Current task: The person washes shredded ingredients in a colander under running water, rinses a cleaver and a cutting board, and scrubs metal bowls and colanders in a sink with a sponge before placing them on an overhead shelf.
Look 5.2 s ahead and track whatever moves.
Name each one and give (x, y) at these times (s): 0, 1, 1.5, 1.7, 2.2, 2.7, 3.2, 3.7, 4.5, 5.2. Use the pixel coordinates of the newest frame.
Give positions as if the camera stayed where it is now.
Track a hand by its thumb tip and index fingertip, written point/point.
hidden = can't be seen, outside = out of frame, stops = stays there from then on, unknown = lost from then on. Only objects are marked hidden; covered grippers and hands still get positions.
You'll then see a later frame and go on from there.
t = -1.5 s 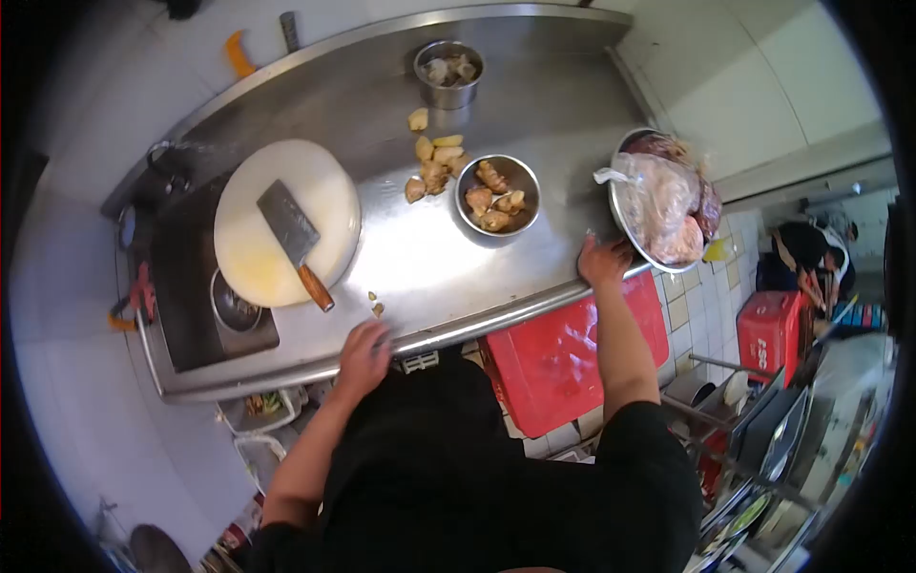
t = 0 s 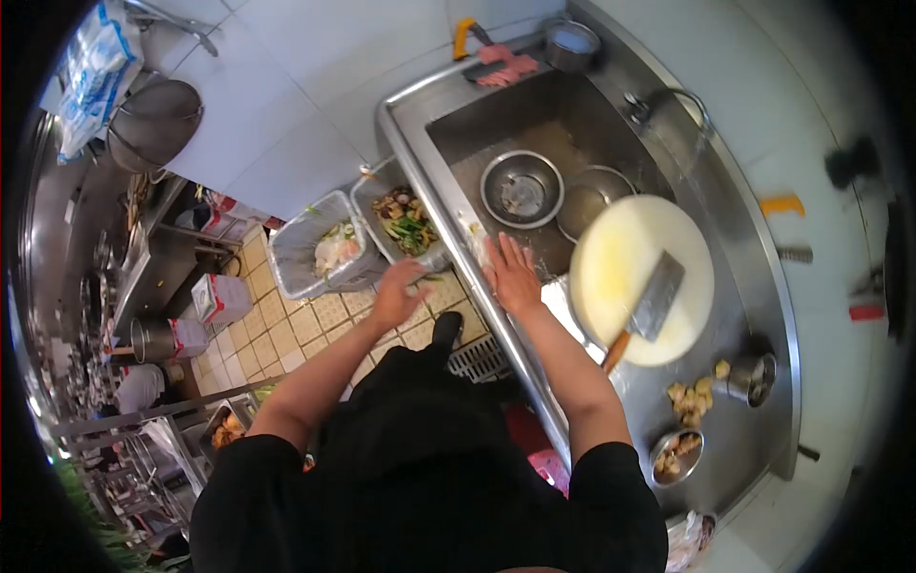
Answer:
small steel pot of seafood: (747, 380) (747, 380) (754, 379) (756, 377) (753, 327) (571, 233) (323, 230) (180, 352) outside outside
left hand: (428, 285)/(424, 268) (473, 140)/(452, 117) (460, 212)/(462, 196) (350, 245)/(343, 230) (274, 423)/(271, 424) (297, 443)/(293, 442) (306, 479)/(306, 484) (291, 473)/(292, 479) (526, 437)/(526, 433) (458, 421)/(453, 422)
right hand: (489, 266)/(492, 236) (656, 386)/(656, 387) (742, 376)/(745, 388) (745, 379)/(747, 392) (729, 362)/(745, 366) (563, 294)/(582, 286) (332, 269)/(335, 259) (190, 345)/(181, 336) outside outside

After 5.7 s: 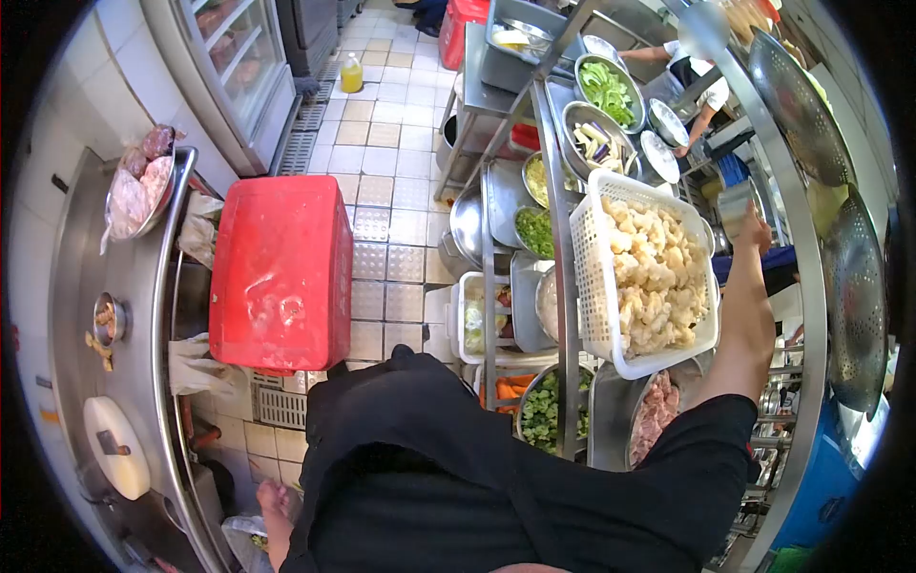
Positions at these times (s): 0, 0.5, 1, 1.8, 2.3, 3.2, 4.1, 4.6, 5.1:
small steel pot of seafood: (739, 209) (736, 187) (729, 182) hidden hidden hidden hidden hidden hidden
left hand: (268, 472)/(272, 475) (285, 482)/(290, 488) (276, 472)/(279, 475) (290, 495)/(295, 500) (256, 526)/(258, 524) outside outside outside (177, 559)/(180, 568)
right hand: (745, 195)/(753, 219) (737, 179)/(748, 198) (738, 174)/(740, 181) (611, 140)/(624, 145) (508, 137)/(522, 132) (117, 451)/(116, 449) (160, 527)/(162, 526) (141, 534)/(143, 533) unknown

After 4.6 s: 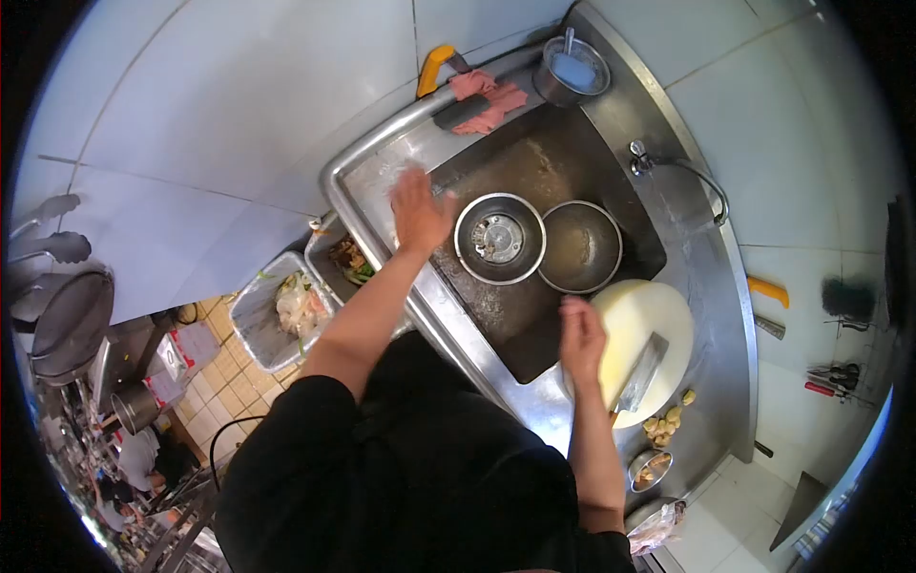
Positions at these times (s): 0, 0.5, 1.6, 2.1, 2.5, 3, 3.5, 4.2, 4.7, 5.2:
steel colander with ringed base: (499, 238) (499, 238) (509, 256) (578, 229) (594, 232) (558, 220) (560, 248) (600, 254) (580, 239) (584, 268)
blue and green sponge: (574, 70) (574, 70) (574, 70) (574, 70) (569, 66) (587, 65) (658, 275) (587, 219) (546, 260) (595, 201)
curved faucet spout: (707, 178) (698, 171) (681, 173) stops
left hand: (450, 193)/(425, 169) (489, 198)/(478, 170) (524, 220)/(531, 213) (596, 218)/(603, 213) (578, 215)/(589, 199) (529, 239)/(530, 235) (537, 277)/(535, 271) (563, 238)/(559, 234) (551, 222)/(547, 214) (553, 235)/(563, 213)
right hand: (574, 303)/(571, 299) (710, 187)/(721, 184) (602, 326)/(606, 327) (631, 206)/(619, 206) (573, 74)/(581, 66) (590, 71)/(606, 55) (670, 271)/(660, 249) (585, 219)/(591, 217) (563, 258)/(558, 248) (599, 216)/(592, 201)

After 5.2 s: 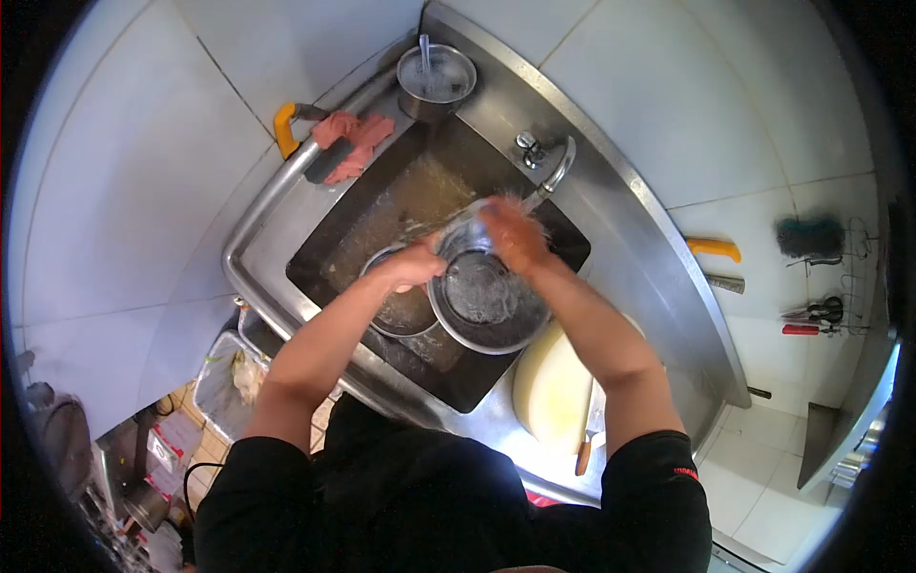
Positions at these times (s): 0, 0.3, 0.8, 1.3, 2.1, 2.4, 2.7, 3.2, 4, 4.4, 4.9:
steel colander with ringed base: (490, 286) (510, 260) (501, 249) (478, 258) (475, 235) (500, 237) (556, 292) (636, 356) stops
perforated steel bowl: (399, 295) (399, 295) (399, 295) (399, 295) (399, 295) (399, 295) (399, 295) (399, 295) (406, 292) (430, 253) (490, 250)
blue and green sponge: (487, 212) (472, 216) (476, 236) (529, 207) (475, 237) (517, 274) (463, 355) (476, 375) (471, 364) (501, 356) (520, 313)
left hand: (441, 265)/(451, 236) (460, 245)/(459, 221) (457, 225)/(450, 221) (440, 208)/(437, 226) (438, 202)/(459, 226) (529, 213)/(502, 218) (614, 298)/(588, 275) (601, 387)/(613, 379) (379, 272)/(380, 263) (419, 260)/(419, 258) (499, 227)/(517, 213)
right hand: (493, 228)/(482, 214) (479, 225)/(480, 207) (461, 245)/(470, 232) (510, 219)/(517, 200) (478, 245)/(476, 229) (540, 264)/(533, 269) (488, 346)/(478, 351) (498, 369)/(489, 365) (493, 339)/(472, 349) (531, 329)/(502, 331) (557, 301)/(523, 270)

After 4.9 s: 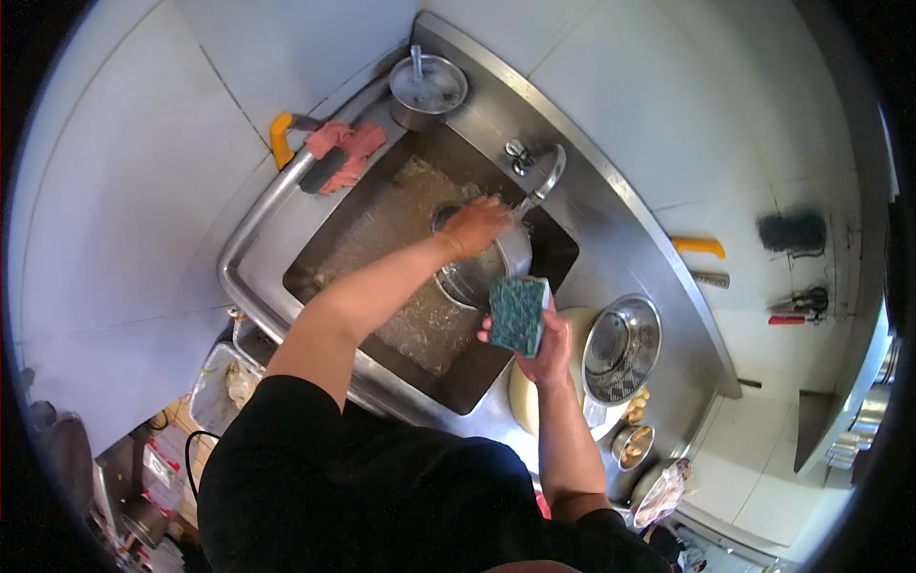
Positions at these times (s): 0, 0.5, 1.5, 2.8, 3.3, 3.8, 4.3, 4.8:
perforated steel bowl: (482, 255) (444, 273) (423, 285) (428, 280) (457, 305) (470, 343) (437, 243) (457, 265)
blue and green sponge: (517, 315) (425, 95) (455, 225) (497, 279) (472, 265) (451, 253) (533, 282) (499, 238)
left hand: (491, 233)/(509, 219) (414, 264)/(413, 261) (403, 244)/(391, 240) (384, 239)/(360, 238) (408, 256)/(375, 247) (432, 291)/(415, 285) (386, 244)/(387, 256) (411, 239)/(415, 245)
right hand: (553, 301)/(519, 274) (430, 95)/(431, 84) (460, 233)/(452, 213) (502, 295)/(497, 263) (489, 265)/(471, 253) (464, 255)/(450, 252) (541, 279)/(531, 267) (460, 273)/(463, 262)

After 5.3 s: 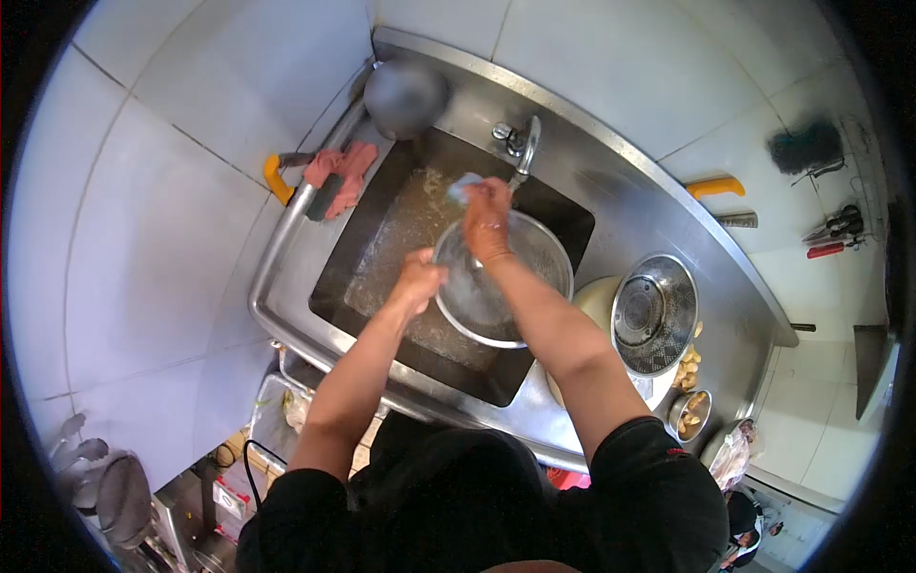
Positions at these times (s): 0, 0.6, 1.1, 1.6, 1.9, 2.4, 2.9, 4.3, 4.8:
perforated steel bowl: (502, 279) (471, 298) (461, 246) (474, 249) (478, 238) (476, 225) (456, 237) hidden hidden
blue and green sponge: (464, 189) (509, 214) (472, 283) (492, 267) (538, 231) (395, 103) stops
left hand: (442, 271)/(450, 259) (418, 281)/(428, 269) (408, 239)/(416, 234) (425, 227)/(430, 220) (489, 228)/(503, 212) (439, 206)/(435, 203) (418, 246)/(416, 242) unknown
right hand: (470, 203)/(466, 185) (497, 218)/(499, 217) (472, 263)/(468, 249) (497, 275)/(489, 255) (534, 222)/(540, 211) (505, 200)/(494, 200) (489, 204)/(492, 196) unknown

